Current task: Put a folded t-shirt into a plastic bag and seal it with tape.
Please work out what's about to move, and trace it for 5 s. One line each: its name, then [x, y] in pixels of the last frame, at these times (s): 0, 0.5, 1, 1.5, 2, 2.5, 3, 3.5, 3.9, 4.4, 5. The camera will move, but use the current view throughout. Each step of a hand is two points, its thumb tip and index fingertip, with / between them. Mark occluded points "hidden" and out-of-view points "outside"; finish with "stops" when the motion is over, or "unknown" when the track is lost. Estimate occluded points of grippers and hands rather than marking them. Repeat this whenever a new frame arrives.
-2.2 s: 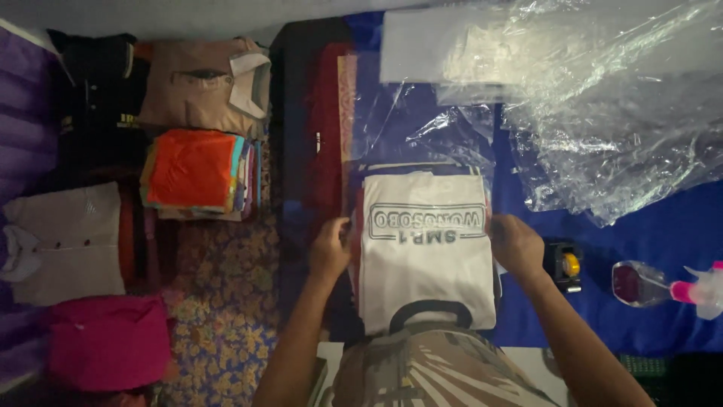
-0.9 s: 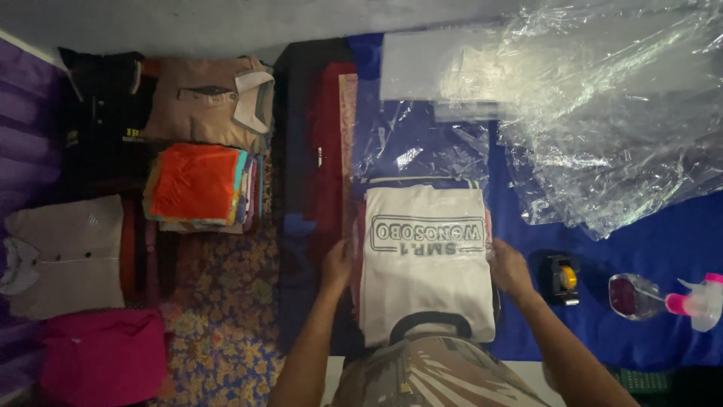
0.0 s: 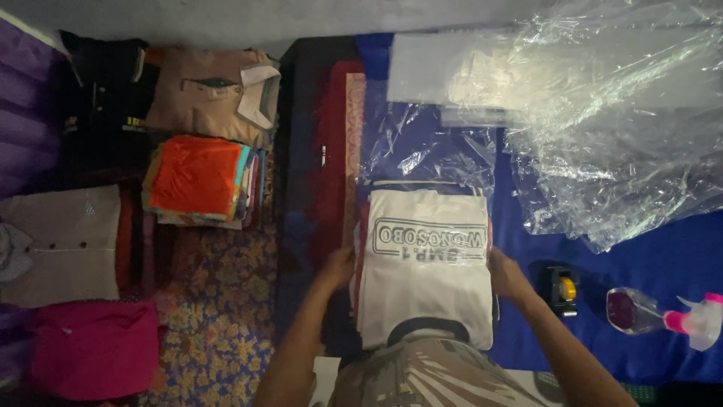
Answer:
stack of folded clothes with white printed t-shirt: [427, 265] [427, 265] [427, 265] [427, 265] [427, 265] [423, 263] [417, 256] [420, 255] [419, 252] [421, 194] [421, 196]
clear plastic bag: [427, 180] [427, 181] [428, 192] [425, 191] [427, 185] [424, 179] [411, 179] [415, 178] [416, 177] [414, 123] [410, 130]
left hand: [355, 257]/[357, 253] [349, 271]/[347, 271] [349, 308]/[356, 303] [356, 292]/[350, 260] [344, 275]/[351, 260] [381, 251]/[377, 238] [377, 238]/[361, 214] [374, 238]/[352, 227] [375, 231]/[355, 202] [371, 175]/[364, 167] [401, 209]/[402, 199]
right hand: [474, 269]/[479, 245] [490, 270]/[489, 261] [491, 309]/[486, 295] [477, 302]/[480, 273] [501, 286]/[490, 273] [461, 247]/[461, 227] [457, 238]/[458, 224] [458, 233]/[454, 224] [456, 233]/[476, 196] [459, 173]/[462, 158] [415, 215]/[420, 189]

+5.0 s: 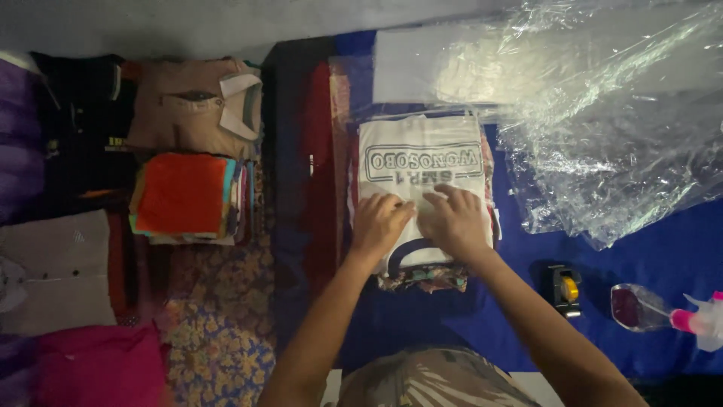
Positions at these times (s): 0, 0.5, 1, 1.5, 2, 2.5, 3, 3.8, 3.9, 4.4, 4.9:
stack of folded clothes with white printed t-shirt: [424, 198] [424, 198] [424, 198] [424, 198] [424, 198] [424, 198] [435, 214] [431, 211] [431, 211] [435, 214] [437, 221]
clear plastic bag: [416, 132] [419, 133] [422, 136] [423, 137] [422, 140] [425, 143] [426, 156] [425, 155] [425, 154] [428, 159] [429, 169]
left hand: [411, 214]/[411, 204] [414, 227]/[419, 217] [374, 200]/[374, 188] [355, 213]/[348, 193] [350, 224]/[348, 205] [357, 229]/[356, 219] [361, 234]/[368, 230] [354, 241]/[353, 236] [355, 241]/[352, 231] [375, 233]/[383, 230] [375, 239]/[379, 233]
right hand: [426, 219]/[430, 193] [472, 199]/[468, 184] [482, 205]/[482, 194] [496, 203]/[498, 195] [495, 227]/[495, 220] [491, 226]/[496, 217] [488, 243]/[481, 235] [494, 242]/[497, 239] [495, 240]/[498, 232] [493, 231]/[496, 227] [496, 234]/[483, 228]

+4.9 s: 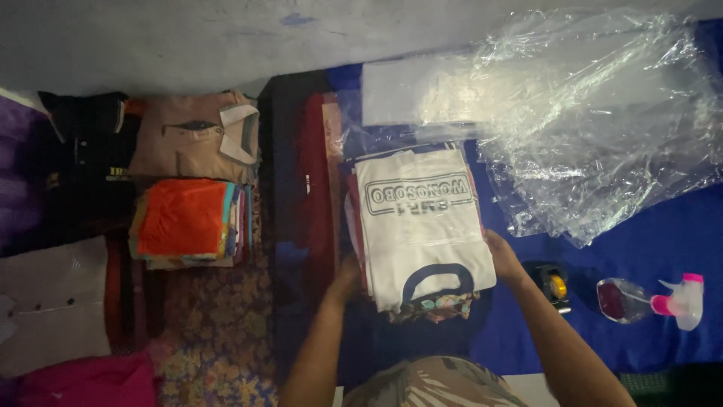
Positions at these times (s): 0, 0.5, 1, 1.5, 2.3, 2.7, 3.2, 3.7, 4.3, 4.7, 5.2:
stack of folded clothes with white printed t-shirt: [421, 231] [427, 236] [417, 226] [419, 223] [409, 195] [396, 181] [396, 180] [405, 173] [405, 173] [409, 187] [413, 200]
clear plastic bag: [411, 182] [417, 191] [407, 188] [412, 187] [400, 175] [389, 167] [390, 166] [398, 161] [402, 161] [403, 172] [411, 185]
left hand: [363, 251]/[368, 246] [367, 266]/[371, 263] [372, 264]/[371, 247] [368, 261]/[370, 259] [371, 272]/[374, 266] [368, 261]/[373, 254] [357, 248]/[347, 238] [368, 255]/[367, 252] [366, 268]/[365, 261] [366, 259]/[355, 245] [353, 271]/[351, 259]
right hand: [476, 238]/[464, 234] [489, 260]/[492, 254] [442, 289]/[436, 301] [422, 276]/[416, 285] [413, 240]/[409, 249] [415, 231]/[411, 234] [384, 235]/[385, 209] [383, 215]/[382, 198] [478, 206]/[479, 203] [476, 218]/[476, 211] [489, 254]/[490, 244]

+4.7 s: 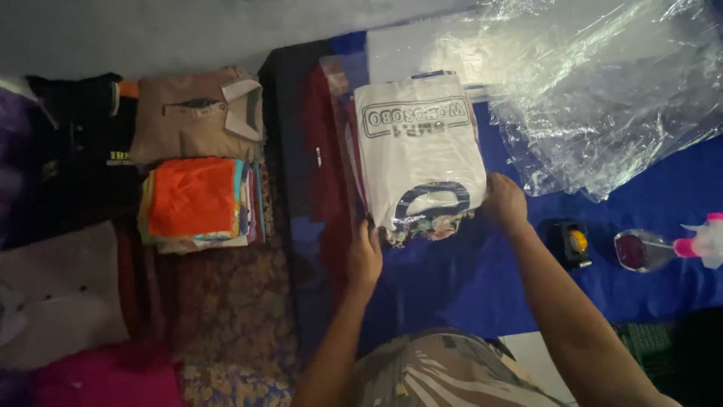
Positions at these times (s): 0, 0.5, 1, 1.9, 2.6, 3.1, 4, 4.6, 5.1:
stack of folded clothes with white printed t-shirt: [418, 157] [423, 170] [437, 231] [436, 213] [426, 193] [425, 200] [436, 198] [419, 187] [434, 204]
clear plastic bag: [411, 142] [419, 155] [433, 211] [435, 209] [428, 207] [428, 212] [429, 209] stops
left hand: [377, 232]/[365, 219] [363, 245]/[361, 233] [374, 307]/[371, 297] [394, 308]/[380, 289] [386, 316]/[379, 303] [456, 322]/[447, 304] [450, 303]/[440, 287] [456, 316]/[451, 291] [437, 338]/[423, 311]
right hand: [486, 187]/[486, 180] [500, 222]/[501, 212] [519, 288]/[517, 277] [439, 287]/[450, 265] [463, 299]/[475, 281] [461, 310]/[461, 304] [441, 278]/[439, 258] [420, 237]/[423, 235] [489, 295]/[496, 277]

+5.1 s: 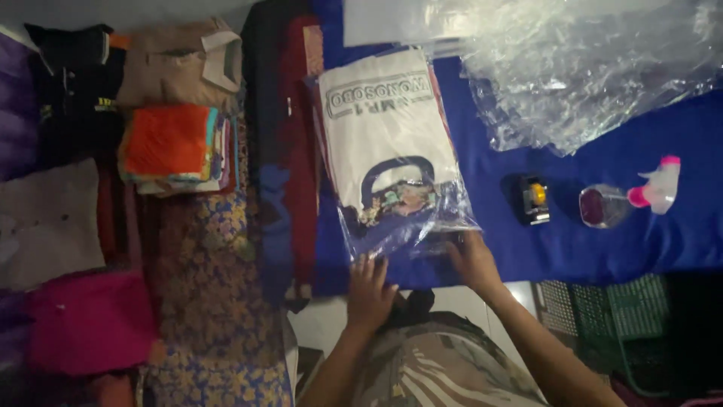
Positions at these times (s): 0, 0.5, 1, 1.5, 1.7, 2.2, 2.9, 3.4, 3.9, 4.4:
black tape dispenser with yellow roll: [535, 200] [535, 200] [535, 200] [535, 200] [535, 200] [535, 200] [535, 200] [535, 200] [540, 213] [524, 218]
left hand: [396, 285]/[383, 258] [347, 253]/[335, 239] [333, 252]/[328, 244] [397, 258]/[396, 239] [382, 239]/[382, 229] [377, 271]/[366, 239] [355, 256]/[358, 255] [344, 253]/[344, 248] [402, 255]/[400, 245] [500, 246]/[503, 212]
right hand: [449, 244]/[457, 226] [476, 226]/[487, 207] [480, 230]/[480, 218] [430, 243]/[423, 224] [414, 234]/[407, 219] [427, 242]/[426, 227] [445, 241]/[437, 232] [462, 243]/[459, 235] [539, 230]/[557, 220] [504, 240]/[536, 221]

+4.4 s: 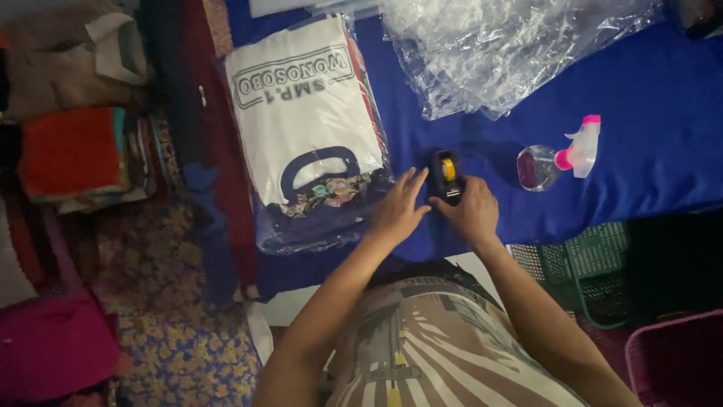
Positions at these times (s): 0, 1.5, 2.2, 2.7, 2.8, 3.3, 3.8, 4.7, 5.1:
left hand: [429, 208]/[426, 172] [439, 204]/[435, 152] [436, 203]/[435, 153] [432, 216]/[436, 175] [408, 236]/[412, 207] [350, 251]/[348, 237] [344, 245]/[342, 245] [358, 212]/[350, 193] [347, 167]/[366, 187]
right hand: [437, 200]/[467, 177] [457, 196]/[461, 200] [454, 199]/[453, 204] [453, 215]/[452, 216] [450, 224]/[449, 224] [366, 238]/[358, 207] [354, 231]/[343, 197] [375, 215]/[367, 189] [374, 189]/[368, 162]

